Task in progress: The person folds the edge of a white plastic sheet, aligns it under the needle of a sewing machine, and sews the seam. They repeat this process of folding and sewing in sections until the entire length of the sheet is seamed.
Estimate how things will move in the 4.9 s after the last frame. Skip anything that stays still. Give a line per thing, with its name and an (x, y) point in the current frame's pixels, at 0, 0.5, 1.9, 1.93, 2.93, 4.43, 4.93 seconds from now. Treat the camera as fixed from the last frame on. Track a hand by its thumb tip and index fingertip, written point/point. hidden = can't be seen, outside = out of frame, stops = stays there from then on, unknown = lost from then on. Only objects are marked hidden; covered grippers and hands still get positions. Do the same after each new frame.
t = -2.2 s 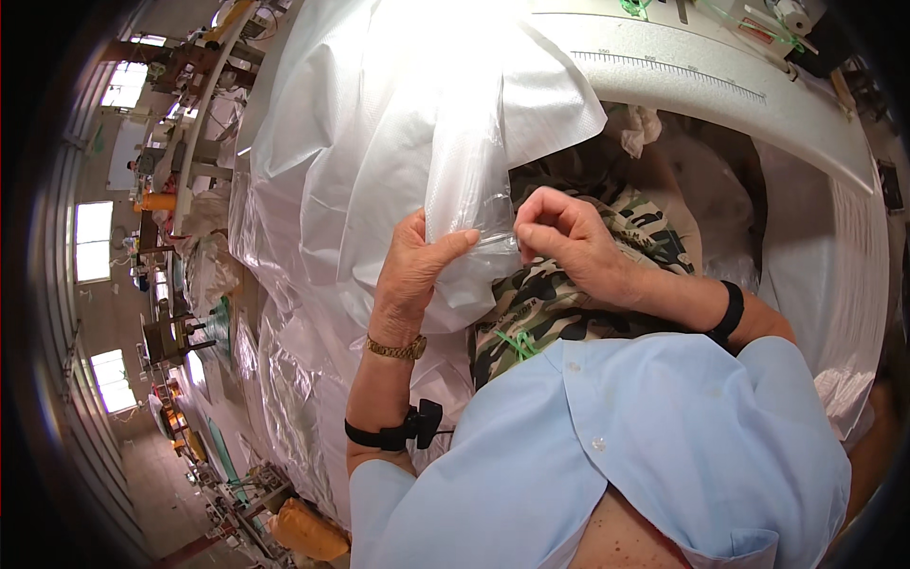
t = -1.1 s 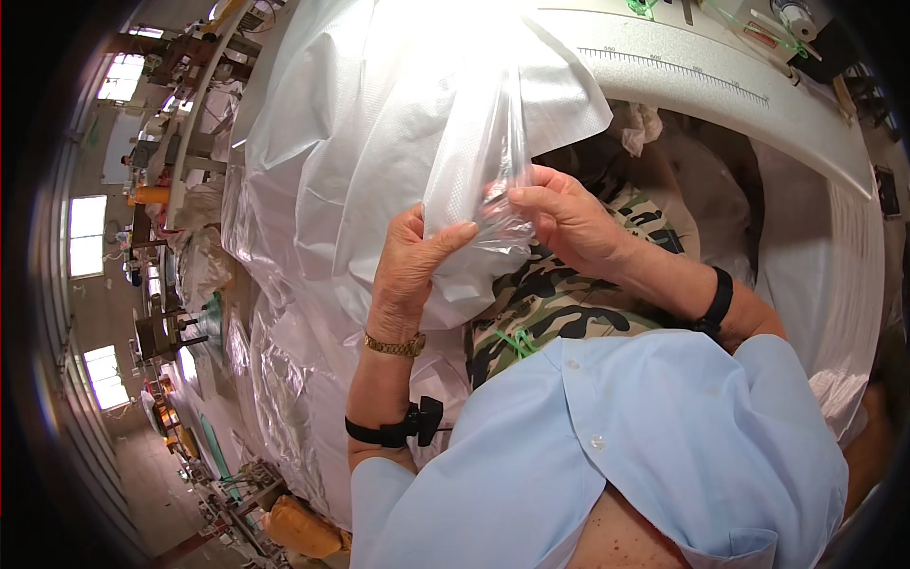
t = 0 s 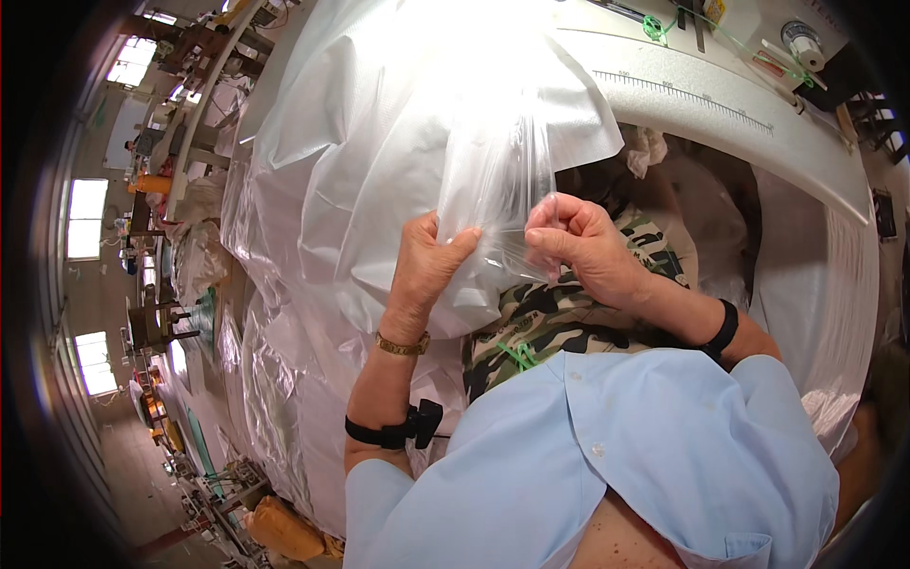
white plastic sheet with clear liner: (415, 156) (419, 123) (395, 134) (392, 136) (359, 93) (378, 173) (380, 173)
left hand: (478, 229)/(482, 225) (489, 234)/(481, 231) (532, 196)/(533, 140) (533, 196)/(535, 137) (452, 55)/(436, 69) (525, 174)/(495, 131) (497, 170)/(500, 140)
right hand: (531, 235)/(531, 234) (496, 250)/(507, 244) (562, 130)/(560, 118) (557, 131)/(554, 118) (458, 108)/(476, 94) (526, 154)/(526, 144) (516, 114)/(515, 103)

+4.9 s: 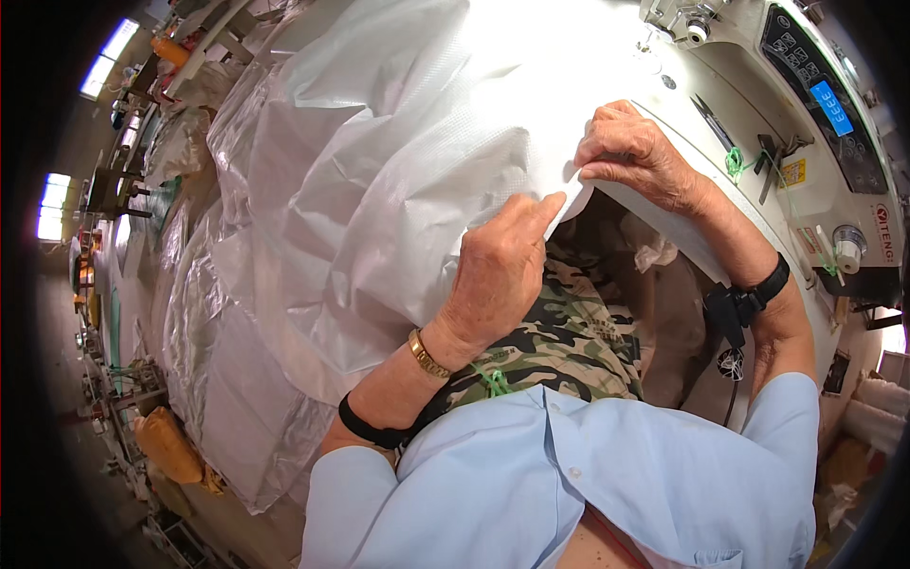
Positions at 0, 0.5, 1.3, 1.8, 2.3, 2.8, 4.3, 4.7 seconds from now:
white plastic sheet with clear liner: (419, 171) (416, 174) (440, 123) (436, 110) (427, 104) (478, 65) (489, 89) (508, 100)
left hand: (540, 229)/(558, 203) (549, 224)/(563, 195) (569, 196)/(567, 199) (610, 127)/(607, 128) (635, 88)/(632, 89) (602, 98)/(596, 100) outside (439, 23)/(461, 33)
right hand: (583, 182)/(584, 168) (595, 159)/(608, 130) (615, 113)/(637, 87) (624, 103)/(636, 76) (634, 86)/(633, 71) (631, 90)/(624, 83) (655, 121)/(655, 92) (631, 117)/(626, 107)

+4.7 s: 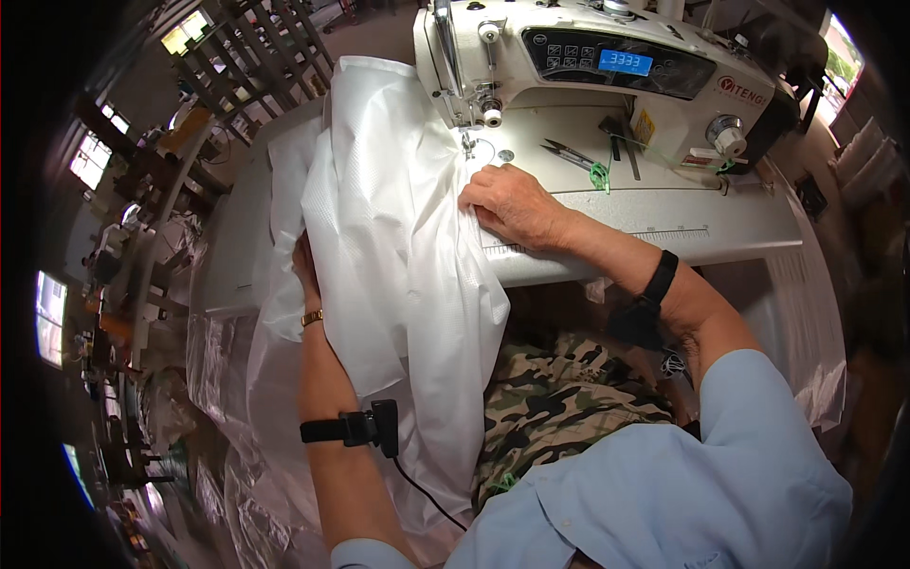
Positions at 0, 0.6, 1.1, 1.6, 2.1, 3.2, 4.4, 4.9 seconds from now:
white plastic sheet with clear liner: (391, 263) (346, 329) (328, 312) (302, 349) (248, 344) (356, 310) (362, 313) (356, 343)
left hand: (305, 228)/(326, 224) (168, 387)/(138, 357) (535, 456)/(533, 433) (319, 523)/(293, 520) unknown
right hand: (481, 212)/(471, 207) (524, 198)/(511, 174) (397, 385)/(399, 394) (432, 392)/(429, 370) (390, 446)/(364, 427) (463, 390)/(477, 404) (466, 158)/(468, 158) (481, 181)/(482, 174)

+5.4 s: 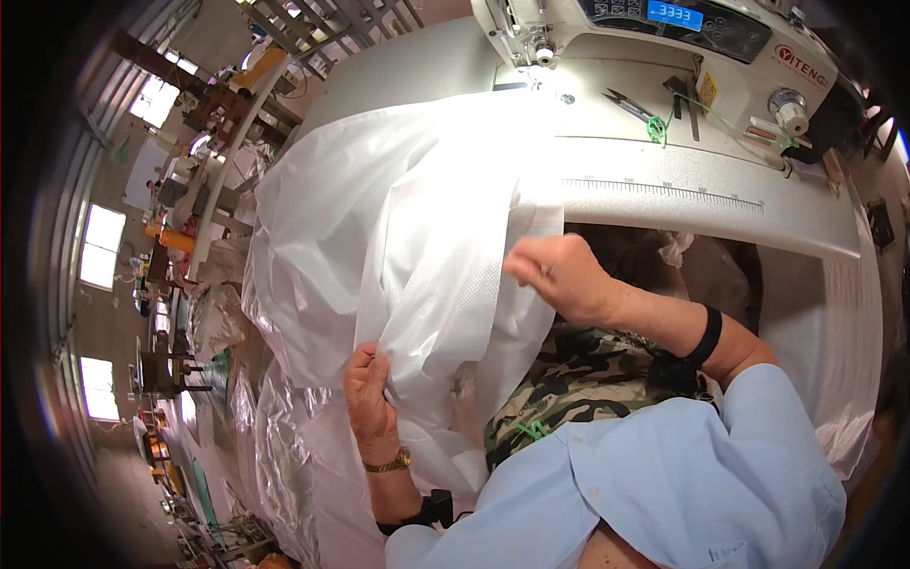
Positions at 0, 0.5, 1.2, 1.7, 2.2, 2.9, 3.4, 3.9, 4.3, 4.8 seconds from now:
white plastic sheet with clear liner: (405, 256) (410, 245) (410, 248) (413, 246) (419, 246) (428, 240) (443, 226) (443, 232) (432, 242) (434, 239)
left hand: (378, 355)/(386, 348) (456, 336)/(450, 318) (441, 261)/(443, 262) (468, 257)/(464, 268) (455, 253)/(450, 264) (495, 286)/(496, 298) (451, 256)/(453, 265) (507, 283)/(510, 275) (529, 291)/(526, 292) (531, 282)/(528, 292)
right hand: (515, 268)/(528, 274) (450, 360)/(455, 352) (512, 249)/(508, 251) (532, 263)/(524, 267) (540, 278)/(544, 291) (496, 349)/(515, 341) (506, 232)/(514, 213) (526, 280)/(540, 266) (543, 309)/(551, 315) (541, 331)/(552, 319)

